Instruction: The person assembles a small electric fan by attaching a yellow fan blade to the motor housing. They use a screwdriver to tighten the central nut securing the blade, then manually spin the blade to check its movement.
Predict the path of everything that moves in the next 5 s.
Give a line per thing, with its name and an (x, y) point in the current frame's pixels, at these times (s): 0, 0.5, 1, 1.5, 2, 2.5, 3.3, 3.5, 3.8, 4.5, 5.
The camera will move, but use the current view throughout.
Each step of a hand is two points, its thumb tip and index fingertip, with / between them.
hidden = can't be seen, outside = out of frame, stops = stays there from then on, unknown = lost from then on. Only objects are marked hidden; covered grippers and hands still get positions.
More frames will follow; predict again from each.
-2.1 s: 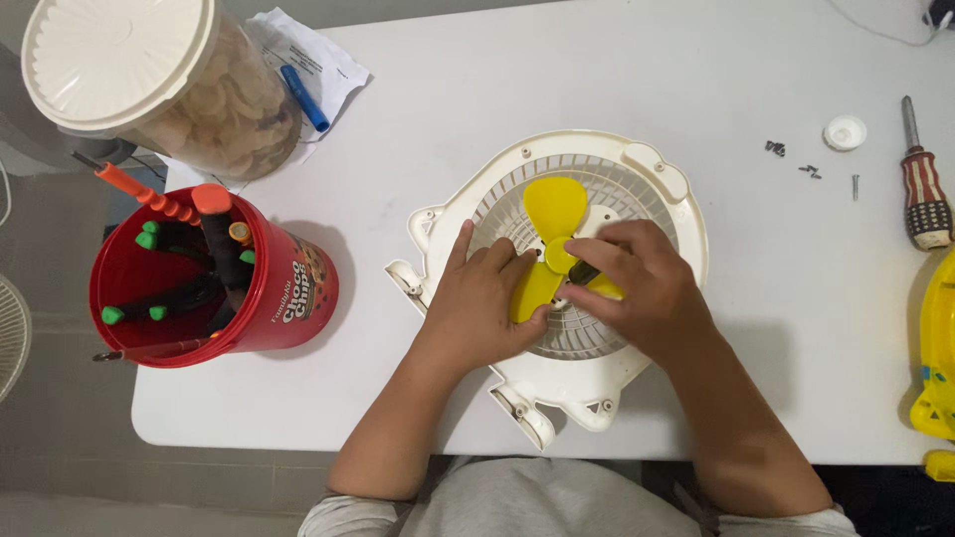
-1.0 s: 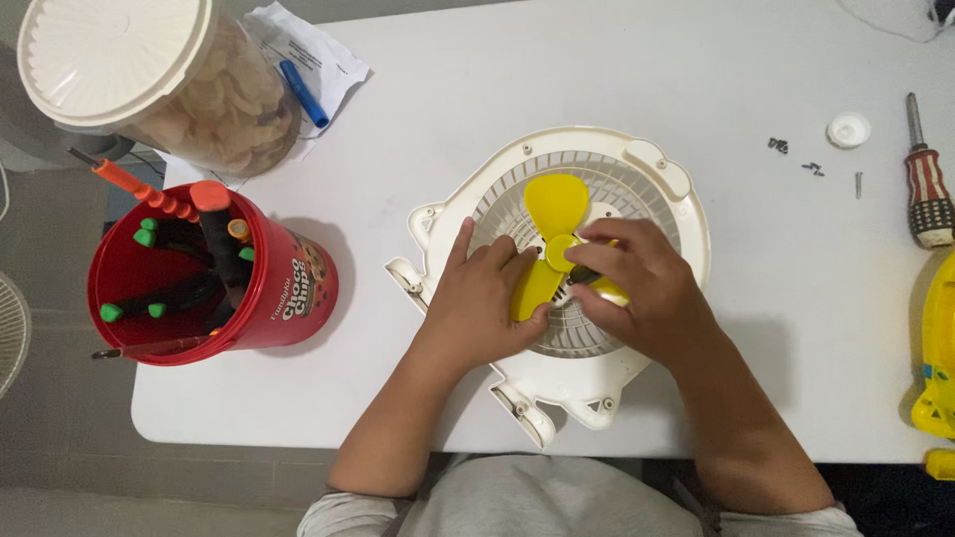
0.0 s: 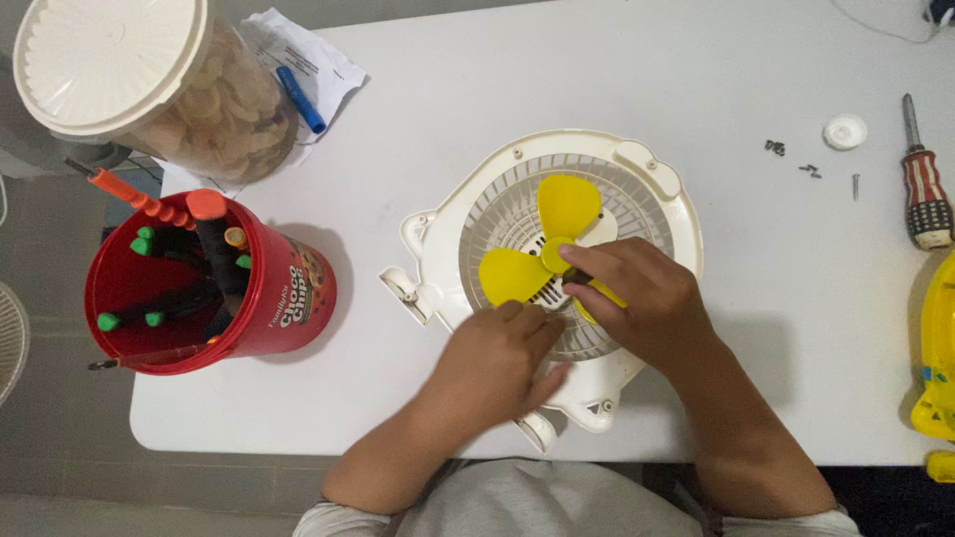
black and yellow screwdriver: (577, 276) (597, 275) (591, 274) (592, 275) (593, 272) (597, 273) (592, 284) (599, 279) (593, 273) (589, 279) (600, 284)
left hand: (561, 371)/(559, 325) (623, 438)/(563, 317) (612, 442)/(565, 325) stops
right hand: (569, 291)/(572, 254) (590, 282)/(593, 248) (590, 285)/(588, 245) (576, 289)/(585, 247) (587, 287)/(587, 246) (595, 288)/(595, 248) (574, 301)/(578, 258) (596, 298)/(590, 259) (587, 285)/(585, 249) (582, 299)/(582, 255) (612, 298)/(595, 265)

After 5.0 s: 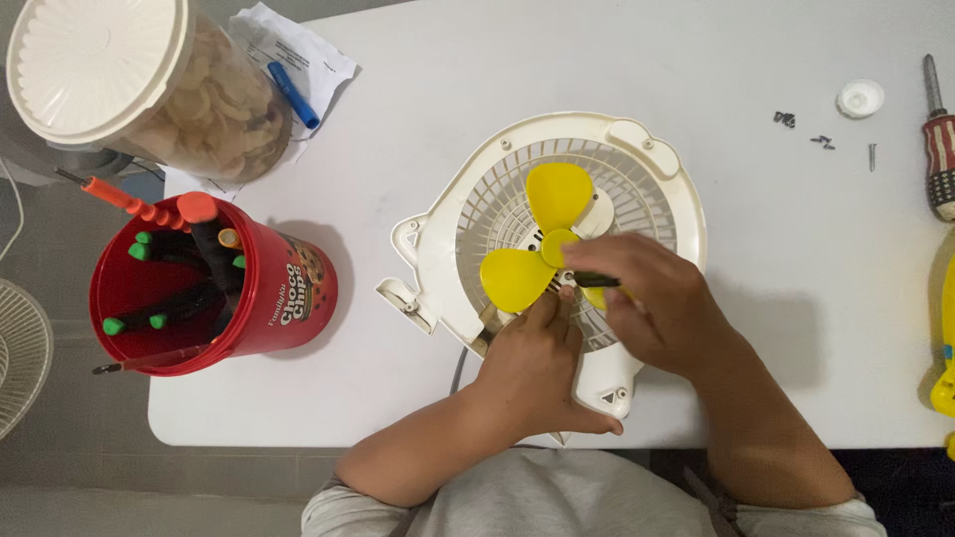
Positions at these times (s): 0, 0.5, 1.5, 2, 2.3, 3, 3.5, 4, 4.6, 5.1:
black and yellow screwdriver: (591, 279) (582, 286) (593, 281) (588, 282) (586, 282) (668, 246) hidden hidden hidden hidden
left hand: (610, 432)/(565, 316) (611, 433)/(567, 321) (612, 428)/(569, 315) (612, 431)/(569, 317) (612, 433)/(568, 322) (612, 431)/(562, 328) (614, 436)/(567, 336) (618, 443)/(560, 339) (615, 439)/(576, 314) (616, 438)/(582, 322)
right hand: (606, 292)/(584, 259) (579, 302)/(573, 272) (583, 298)/(578, 265) (586, 301)/(582, 267) (587, 295)/(580, 265) (639, 264)/(625, 253) (588, 300)/(572, 283) (592, 298)/(585, 281) (591, 289)/(588, 276) (588, 290)/(585, 274)

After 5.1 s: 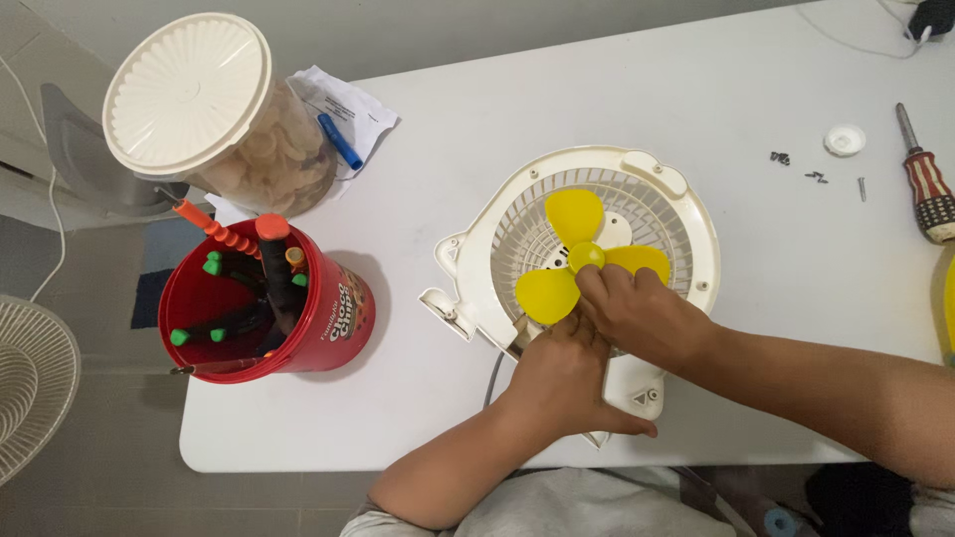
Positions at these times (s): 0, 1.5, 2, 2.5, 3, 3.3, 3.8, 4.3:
black and yellow screwdriver: hidden (632, 271) (624, 275) (618, 278) (620, 280) (613, 281) (640, 286) (777, 238)
left hand: (647, 436)/(610, 330) (625, 419)/(595, 319) (625, 419)/(590, 339) stops
right hand: (612, 303)/(610, 289) (616, 285)/(621, 241) (609, 298)/(628, 254) (601, 299)/(613, 257) (617, 298)/(622, 264) (607, 298)/(617, 269) (645, 284)/(638, 260) (751, 225)/(752, 218)

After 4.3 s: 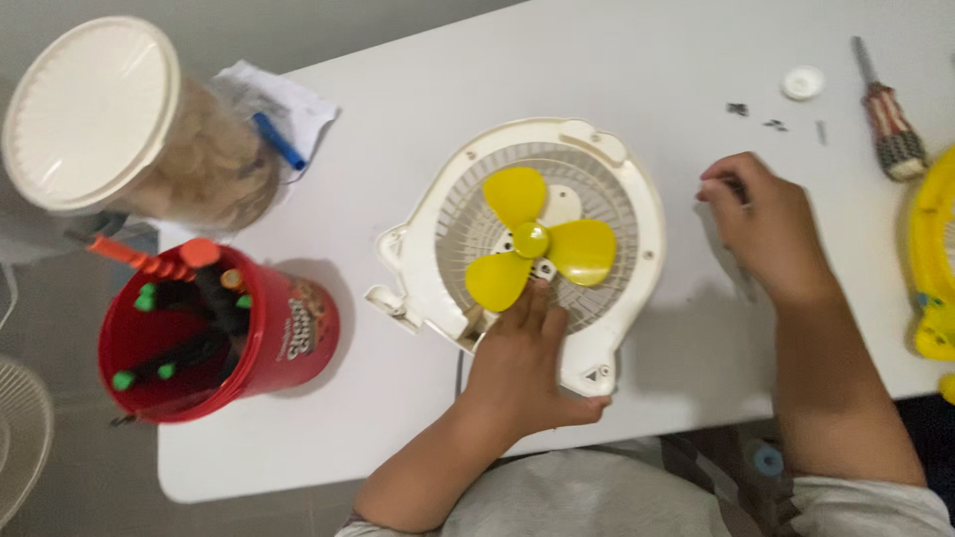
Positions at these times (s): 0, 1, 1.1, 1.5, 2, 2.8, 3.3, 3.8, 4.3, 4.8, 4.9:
black and yellow screwdriver: (737, 201) (707, 259) stops
right hand: (711, 189)/(712, 181) (560, 287)/(565, 277) (563, 287)/(560, 273) (554, 287)/(556, 270) (544, 281)/(562, 269) (539, 286)/(551, 276) (540, 273)/(562, 269) (545, 276)/(556, 271) (538, 280)/(546, 271) (550, 283)/(553, 273) (553, 289)/(551, 274)

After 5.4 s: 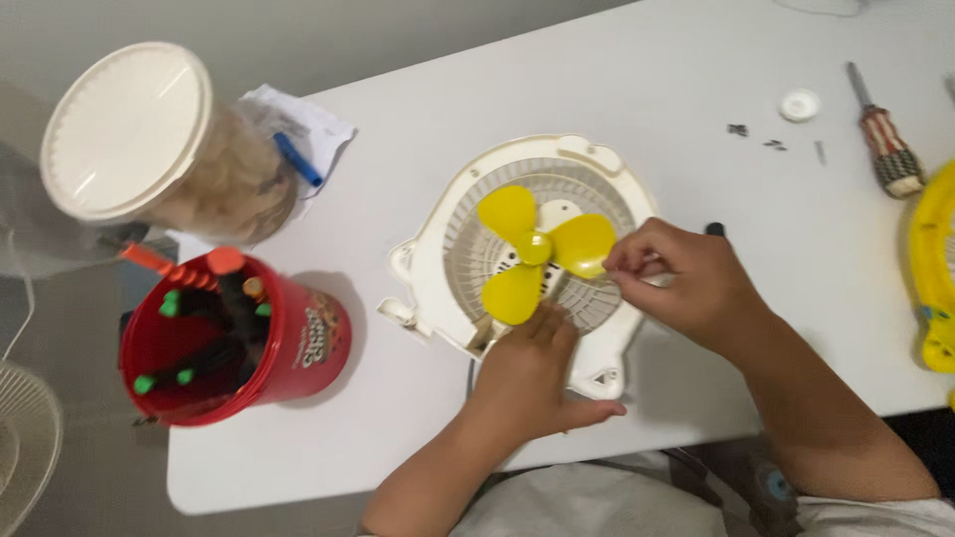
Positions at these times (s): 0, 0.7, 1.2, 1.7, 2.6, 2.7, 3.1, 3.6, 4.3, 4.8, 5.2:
white fan housing with grille: (533, 255) (521, 254) (521, 254) (521, 254) (521, 254) (521, 254) (521, 254) (514, 271) (510, 270) (507, 265) (514, 275)
yellow three-blade fan propeller: (536, 248) (536, 248) (536, 248) (536, 248) (536, 248) (536, 248) (536, 248) (536, 248) (510, 256) (501, 257) (507, 268)
black and yellow screwdriver: (715, 231) (715, 231) (715, 231) (715, 231) (681, 332) (677, 351) (676, 360) (712, 304) (689, 318) (659, 335) (659, 335)
long silver screw: (603, 270) (685, 360) (839, 179) (815, 172) (794, 168) stops
left hand: (613, 410)/(567, 331) (683, 372)/(677, 363) (531, 350)/(527, 341) (448, 353)/(443, 341) (636, 388)/(615, 357) (633, 386)/(608, 385) (600, 408)/(580, 422) (479, 382)/(449, 332) (501, 412)/(473, 357) stops
right hand: (617, 280)/(630, 271) (694, 362)/(744, 354) (845, 158)/(864, 132) (814, 156)/(831, 135) (677, 328)/(728, 297) (678, 358)/(725, 326) (686, 357)/(717, 320) (682, 288)/(711, 261) (557, 321)/(551, 236) (561, 268)/(541, 246) (498, 309)/(458, 270)

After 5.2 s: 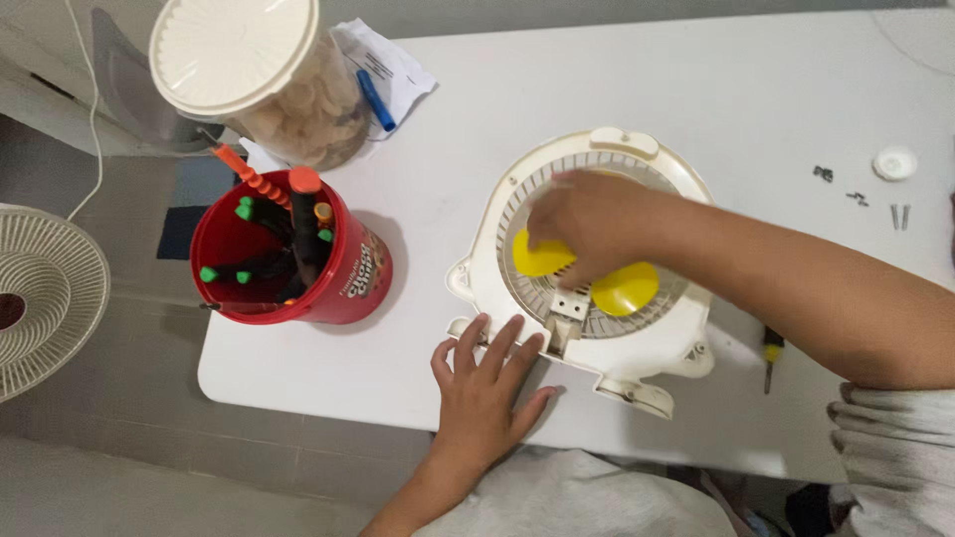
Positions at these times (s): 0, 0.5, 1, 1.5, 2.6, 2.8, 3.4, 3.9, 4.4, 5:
white fan housing with grille: (588, 260) (592, 255) (597, 260) (603, 273) (628, 290) (626, 290) (597, 248) (592, 236) stops
yellow three-blade fan propeller: (585, 251) (585, 241) (594, 247) (599, 258) (624, 277) (623, 275) (601, 236) (597, 229) (596, 240) (596, 243)
left hand: (546, 393)/(536, 337) (552, 390)/(539, 342) (551, 392)/(539, 342) (519, 350)/(515, 318) (565, 409)/(559, 328) (589, 434)/(599, 357) (503, 306)/(527, 275) (613, 381)/(599, 301) (606, 355)/(576, 272) (596, 349)/(575, 270)
right hand: (568, 288)/(534, 243) (583, 289)/(575, 226) (583, 263)/(580, 224) (586, 294)/(537, 228) (580, 266)/(598, 259) (578, 250)/(601, 252) (590, 197)/(595, 212) (592, 187)/(594, 201) (575, 220)/(586, 212) (589, 266)/(586, 204)

